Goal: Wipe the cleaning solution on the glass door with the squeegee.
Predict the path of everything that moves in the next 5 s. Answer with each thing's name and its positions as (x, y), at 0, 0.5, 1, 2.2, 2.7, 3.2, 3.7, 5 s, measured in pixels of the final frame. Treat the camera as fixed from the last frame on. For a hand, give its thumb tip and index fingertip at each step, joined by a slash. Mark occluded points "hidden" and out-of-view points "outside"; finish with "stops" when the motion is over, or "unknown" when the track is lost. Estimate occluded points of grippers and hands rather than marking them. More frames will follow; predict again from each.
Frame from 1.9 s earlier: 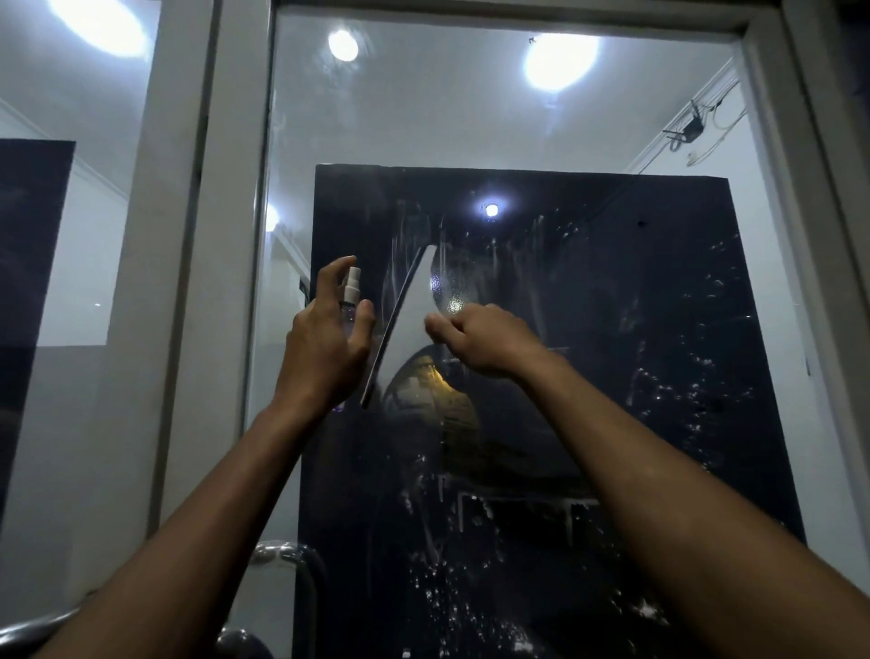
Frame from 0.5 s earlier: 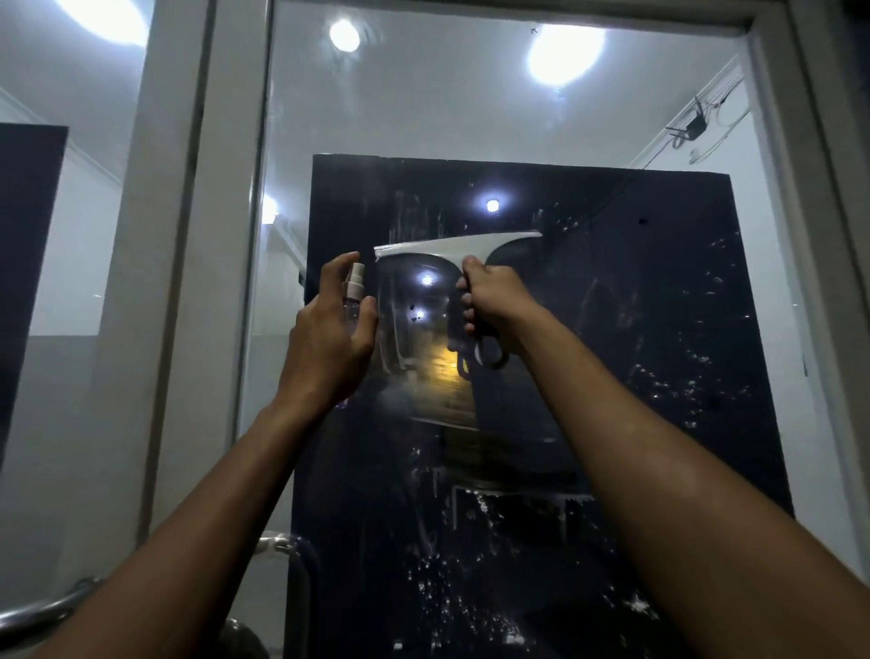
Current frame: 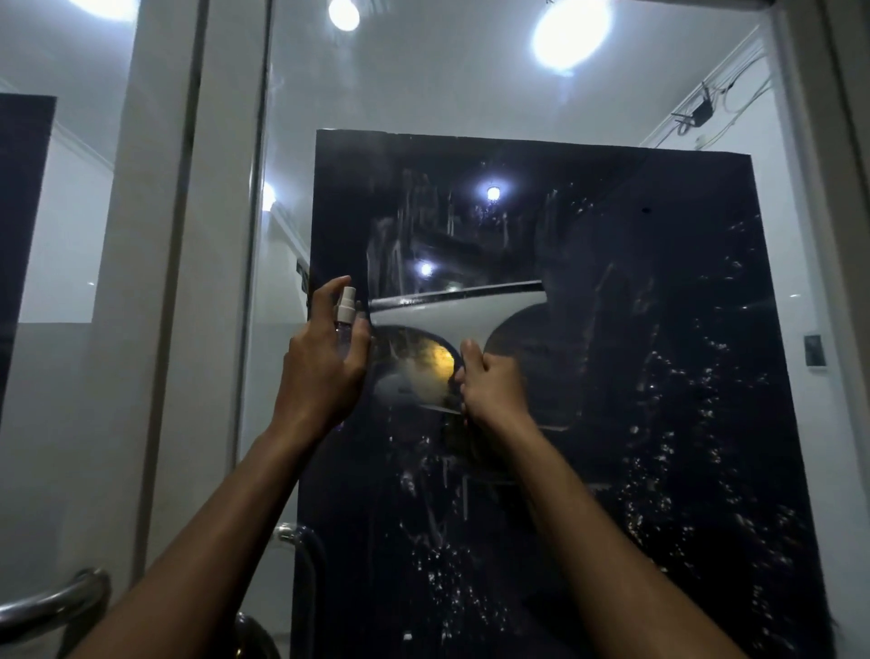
white squeegee: (461, 314) (494, 385) (425, 325) (475, 276) (476, 412) (405, 384) (561, 412) (485, 401)
small spray bottle: (345, 323) (340, 333) (331, 317) (362, 329) (347, 360) (338, 349) (350, 363) (331, 377)
left hand: (364, 319)/(348, 279) (360, 326)/(344, 285) (352, 313)/(337, 271) (384, 326)/(372, 282) (368, 355)/(353, 314) (359, 345)/(344, 304) (372, 358)/(359, 317) (353, 370)/(337, 328)
right hand: (467, 337)/(455, 382) (504, 394)/(506, 450) (441, 312)/(460, 334) (474, 291)/(462, 326) (480, 433)/(473, 482) (420, 371)/(446, 400) (577, 403)/(607, 444) (491, 414)/(489, 472)

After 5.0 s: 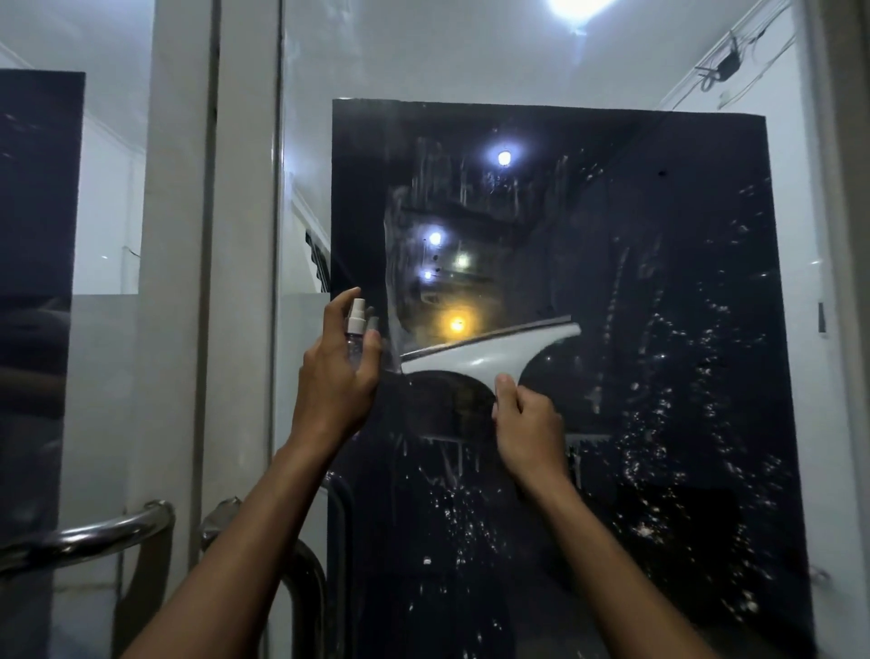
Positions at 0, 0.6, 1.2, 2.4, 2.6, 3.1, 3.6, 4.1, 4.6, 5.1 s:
white squeegee: (495, 357) (480, 357) (557, 351) (395, 362) (394, 380) (535, 390) (448, 288) (479, 409) (390, 393) (565, 374)
small spray bottle: (355, 336) (365, 341) (344, 350) (315, 364) (316, 367) (351, 364) (323, 357) (333, 368) (328, 368) (349, 371)
left hand: (375, 329)/(360, 291) (384, 336)/(371, 299) (365, 344)/(349, 304) (334, 360)/(324, 319) (336, 362)/(325, 322) (370, 360)/(357, 321) (346, 349)/(331, 310) (353, 362)/(338, 322) (349, 361)/(332, 322) (368, 365)/(355, 325)
right hand: (501, 369)/(498, 421) (497, 348)/(518, 371) (573, 342)/(587, 386) (407, 359)/(437, 399) (406, 371)/(433, 394) (550, 380)/(569, 407) (452, 298)/(443, 337) (488, 428)/(494, 477) (401, 384)/(429, 404) (578, 367)/(593, 386)

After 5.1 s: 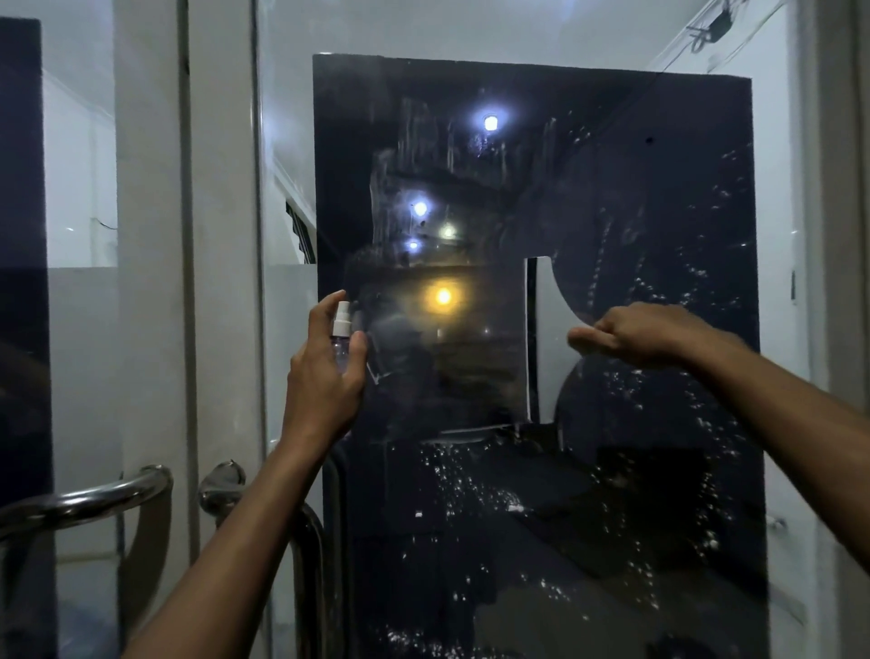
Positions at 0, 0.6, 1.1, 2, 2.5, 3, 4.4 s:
white squeegee: (552, 338) (423, 237) (467, 386) (513, 335) (502, 303) (430, 305) (536, 337)
small spray bottle: (341, 337) (303, 326) (306, 343) (340, 336) (341, 294) (307, 316) (343, 329)
left hand: (360, 331)/(346, 292) (320, 320)/(305, 278) (328, 335)/(311, 294) (359, 330)/(345, 289) (358, 288)/(343, 245) (327, 310)/(312, 268) (363, 325)/(349, 286)
right hand: (565, 331)/(578, 349) (425, 248)/(417, 284) (475, 405)/(485, 450) (533, 325)/(542, 336) (520, 296)/(535, 336) (433, 329)/(423, 369) (556, 331)/(576, 362)

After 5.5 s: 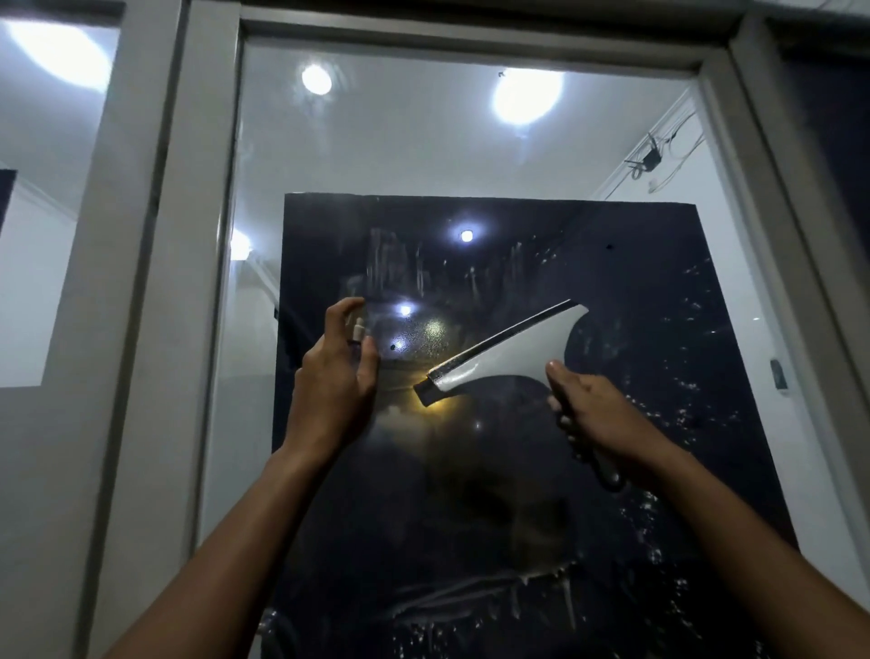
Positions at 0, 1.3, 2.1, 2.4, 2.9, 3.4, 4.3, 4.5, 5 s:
white squeegee: (521, 353) (463, 306) (417, 378) (509, 388) (617, 372) (457, 278) (410, 400) (372, 426) (563, 420)
small spray bottle: (355, 344) (344, 349) (336, 365) (353, 378) (400, 374) (335, 364) (305, 387) (310, 397) (351, 410)
left hand: (370, 338)/(362, 304) (364, 344)/(350, 303) (359, 356)/(343, 315) (375, 369)/(361, 328) (417, 369)/(404, 327) (357, 358)/(344, 316) (328, 381)/(313, 338) (332, 391)/(317, 348) (371, 404)/(357, 360)
right hand: (548, 355)/(556, 407) (469, 319)/(456, 355) (434, 365)/(450, 393) (529, 380)/(547, 412) (632, 358)/(685, 402) (455, 291)/(442, 318) (427, 398)/(457, 449) (390, 410)/(421, 441) (584, 413)/(600, 446)

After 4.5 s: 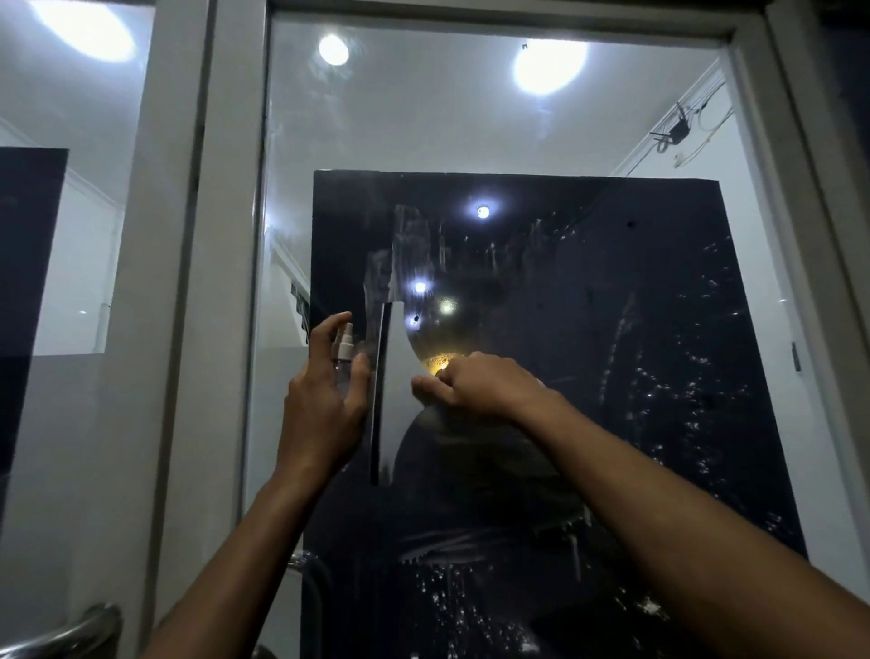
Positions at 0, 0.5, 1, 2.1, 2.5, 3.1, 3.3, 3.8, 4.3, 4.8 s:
white squeegee: (398, 390) (576, 389) (527, 299) (458, 364) (406, 246) (511, 324) (573, 342) (529, 305) (496, 293) (482, 238)
small spray bottle: (344, 361) (381, 374) (373, 344) (331, 353) (321, 326) (358, 344) (370, 339) (374, 305) (354, 272) (344, 276)
left hand: (364, 357)/(349, 317) (399, 369)/(386, 329) (390, 339)/(379, 299) (348, 347)/(336, 306) (339, 318)/(324, 279) (376, 339)/(363, 300) (388, 332)/(375, 295) (391, 297)/(378, 262) (365, 267)/(352, 240) (356, 274)/(343, 233)
right hand: (415, 376)/(443, 405) (597, 382)/(612, 414) (537, 302)/(543, 341) (467, 374)/(466, 419) (415, 242)/(432, 291) (528, 318)/(548, 346) (586, 339)/(624, 373) (541, 297)/(573, 343) (515, 292)/(527, 340) (487, 244)/(471, 276)

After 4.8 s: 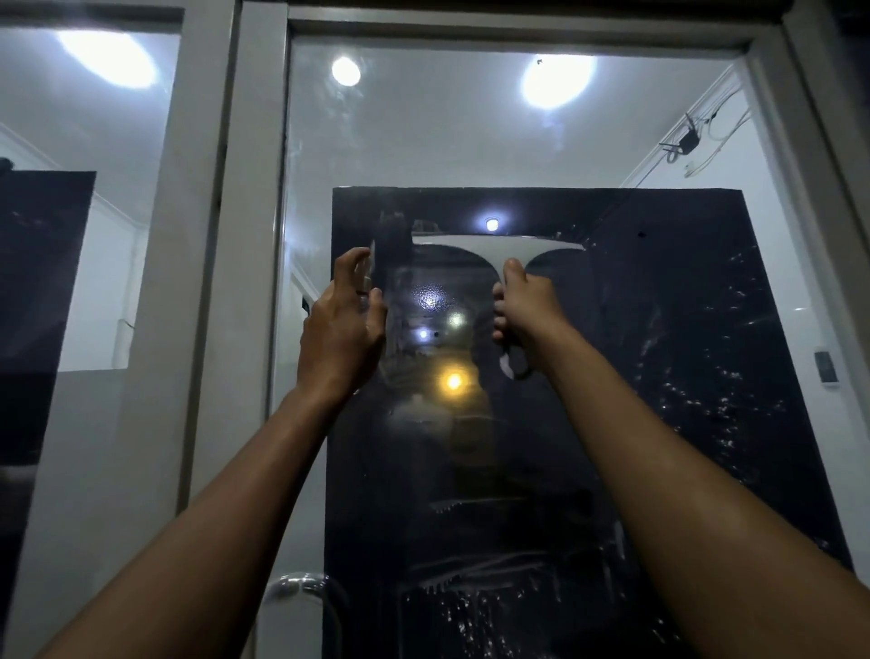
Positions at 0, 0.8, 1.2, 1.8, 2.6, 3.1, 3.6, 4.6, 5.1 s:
white squeegee: (503, 251) (477, 246) (481, 359) (399, 346) (573, 344) (492, 232) (494, 365) (516, 372) (506, 253)
small spray bottle: (364, 292) (363, 294) (358, 323) (353, 332) (426, 342) (401, 335) (379, 374) (363, 372) (375, 347)
left hand: (376, 290)/(363, 249) (376, 293)/(363, 254) (374, 320)/(357, 279) (374, 328)/(359, 287) (444, 337)/(431, 298) (419, 333)/(406, 291) (396, 368)/(384, 329) (382, 368)/(369, 329) (393, 344)/(380, 303)
right hand: (508, 258)/(492, 290) (478, 259)/(465, 291) (489, 382)/(478, 424) (410, 329)/(432, 358) (586, 324)/(606, 361) (490, 242)/(477, 269) (505, 390)/(496, 428) (535, 355)/(570, 386) (510, 262)/(509, 290)

